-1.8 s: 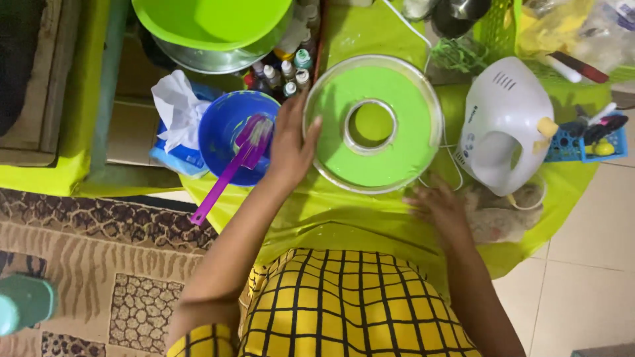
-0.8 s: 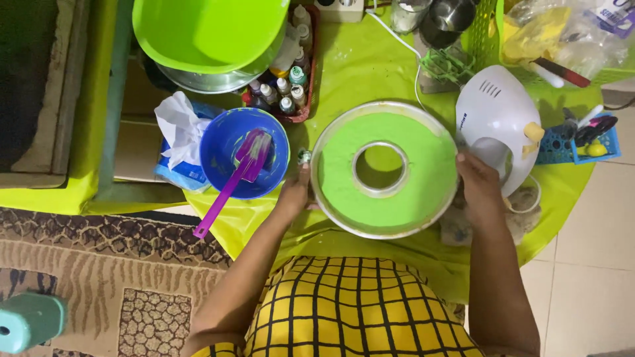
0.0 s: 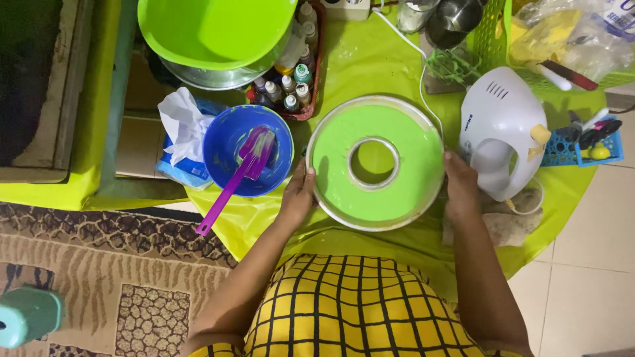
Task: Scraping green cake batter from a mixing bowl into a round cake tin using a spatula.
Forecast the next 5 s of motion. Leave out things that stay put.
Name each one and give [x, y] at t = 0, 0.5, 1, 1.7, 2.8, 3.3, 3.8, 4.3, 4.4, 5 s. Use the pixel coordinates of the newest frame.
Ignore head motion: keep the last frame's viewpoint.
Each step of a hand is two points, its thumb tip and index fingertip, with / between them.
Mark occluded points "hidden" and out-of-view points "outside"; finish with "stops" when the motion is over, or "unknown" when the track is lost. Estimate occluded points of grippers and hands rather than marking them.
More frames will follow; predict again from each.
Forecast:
round ring cake tin with green batter: [375, 163] [371, 151] [377, 158] [381, 160] [371, 153] [375, 148] [382, 145] [380, 147] [382, 147] [377, 151]
left hand: [312, 167]/[306, 160] [304, 165]/[303, 156] [314, 184]/[312, 184] [307, 162]/[309, 164] [299, 163]/[298, 150] [302, 164]/[300, 149] [310, 164]/[302, 146] [302, 161]/[300, 148] stops
right hand: [444, 156]/[439, 152] [448, 153]/[444, 140] [434, 184]/[450, 174] [451, 154]/[460, 137] [435, 170]/[440, 161] [432, 163]/[436, 156] [437, 162]/[441, 155] [437, 164]/[439, 154] [444, 165]/[438, 154] [443, 165]/[436, 151]

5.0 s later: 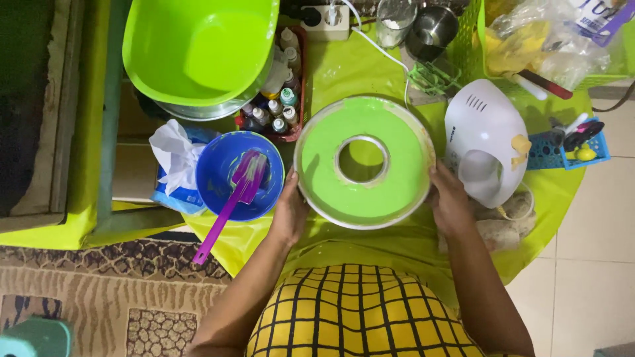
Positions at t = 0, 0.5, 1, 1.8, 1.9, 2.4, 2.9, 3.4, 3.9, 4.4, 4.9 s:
round ring cake tin with green batter: [363, 162] [360, 160] [359, 160] [364, 143] [366, 136] stops
small green-stained tissue wad: hidden hidden hidden hidden hidden [300, 193] [328, 202] [316, 184] [263, 182] [190, 161] [155, 81]
green plastic basin stacked on a metal bowl: [200, 44] [200, 44] [200, 44] [200, 44] [200, 44] [200, 44] [200, 44] [200, 44] [200, 44] [186, 21] outside
left hand: [294, 173]/[295, 159] [302, 177]/[295, 161] [303, 178]/[302, 167] [308, 184]/[303, 157] [303, 181]/[306, 166] [303, 194]/[304, 185] [324, 206]/[328, 193] [310, 190]/[315, 182] [258, 181]/[256, 170] [174, 160]/[177, 147] [159, 92]/[138, 73]
right hand: [435, 168]/[428, 155] [427, 173]/[428, 160] [409, 188]/[419, 169] [418, 177]/[423, 158] [421, 178]/[429, 156] [408, 201]/[416, 176] [335, 204]/[327, 201] [319, 191]/[315, 185] [284, 154]/[285, 132] [247, 94]/[256, 91] [301, 66]/[297, 64]

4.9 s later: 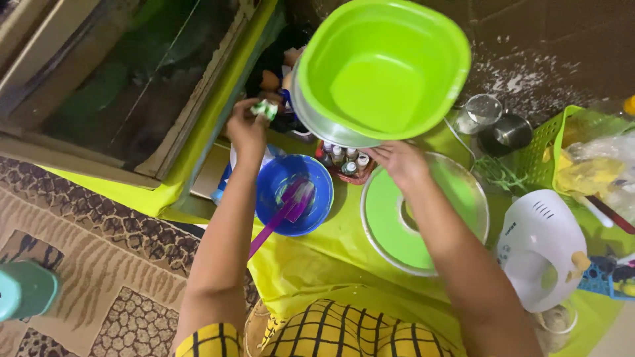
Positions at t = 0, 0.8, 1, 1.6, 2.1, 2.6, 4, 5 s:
round ring cake tin with green batter: [425, 213] [425, 213] [425, 213] [424, 223] [416, 230] [414, 232] [408, 226] [402, 238]
green plastic basin stacked on a metal bowl: [382, 72] [328, 62] [330, 63] [328, 85] stops
left hand: [263, 118]/[257, 99] [269, 154]/[246, 133] [293, 167]/[273, 146] [363, 195]/[356, 195] [346, 215]/[353, 210] [351, 221]/[352, 206] [345, 220]/[345, 204] [334, 213]/[342, 211]
right hand: [387, 140]/[382, 136] [349, 122]/[339, 120] [338, 128]/[338, 125] [463, 291]/[484, 274] [467, 273]/[465, 263] [464, 273]/[465, 260] [458, 267]/[459, 254] [449, 278]/[452, 265]

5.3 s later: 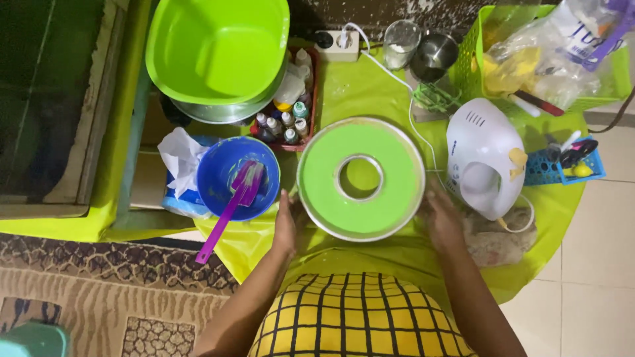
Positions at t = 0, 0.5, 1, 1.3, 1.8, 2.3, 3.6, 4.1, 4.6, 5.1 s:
left hand: [281, 187]/[300, 187] [293, 153]/[313, 159] [302, 156]/[312, 156] [286, 172]/[303, 170] [283, 176]/[298, 172] [284, 171]/[300, 165] [288, 165]/[302, 161] [288, 172]/[301, 169] [298, 167]/[297, 171] [286, 168]/[307, 178]
right hand: [425, 194]/[425, 181] [428, 195]/[433, 188] [434, 184]/[438, 177] [432, 185]/[435, 178] [430, 190]/[433, 182] [425, 189]/[428, 184] [434, 184]/[437, 170] [435, 185]/[432, 173] [431, 192]/[439, 186] [430, 171]/[431, 160]

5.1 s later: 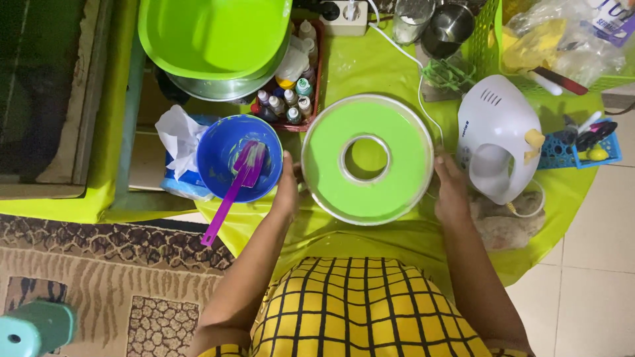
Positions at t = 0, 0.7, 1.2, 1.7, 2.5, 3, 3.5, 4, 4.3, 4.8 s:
left hand: [285, 150]/[308, 160] [290, 148]/[307, 147] [279, 149]/[300, 145] [280, 151]/[302, 143] [286, 142]/[305, 134] [289, 153]/[307, 146] [290, 150]/[305, 143] [294, 151]/[310, 145] [296, 151]/[307, 147] [298, 157]/[310, 153]
right hand: [436, 154]/[437, 142] [447, 158]/[451, 152] [429, 158]/[428, 150] [430, 156]/[430, 148] [437, 160]/[437, 152] [439, 162]/[438, 154] [442, 156]/[436, 149] [438, 161]/[438, 154] [435, 158]/[442, 152] [444, 162]/[443, 152]

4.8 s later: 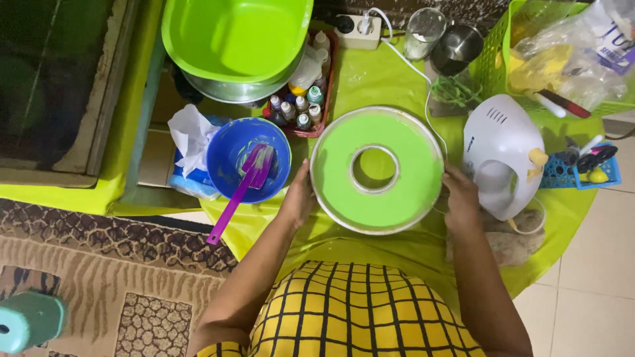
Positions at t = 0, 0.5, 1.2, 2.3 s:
left hand: [305, 161]/[315, 158] [300, 158]/[317, 155] [303, 154]/[314, 153] [295, 151]/[317, 147]
right hand: [445, 176]/[444, 166] [453, 171]/[451, 161] [434, 188]/[440, 178] [445, 174]/[450, 164]

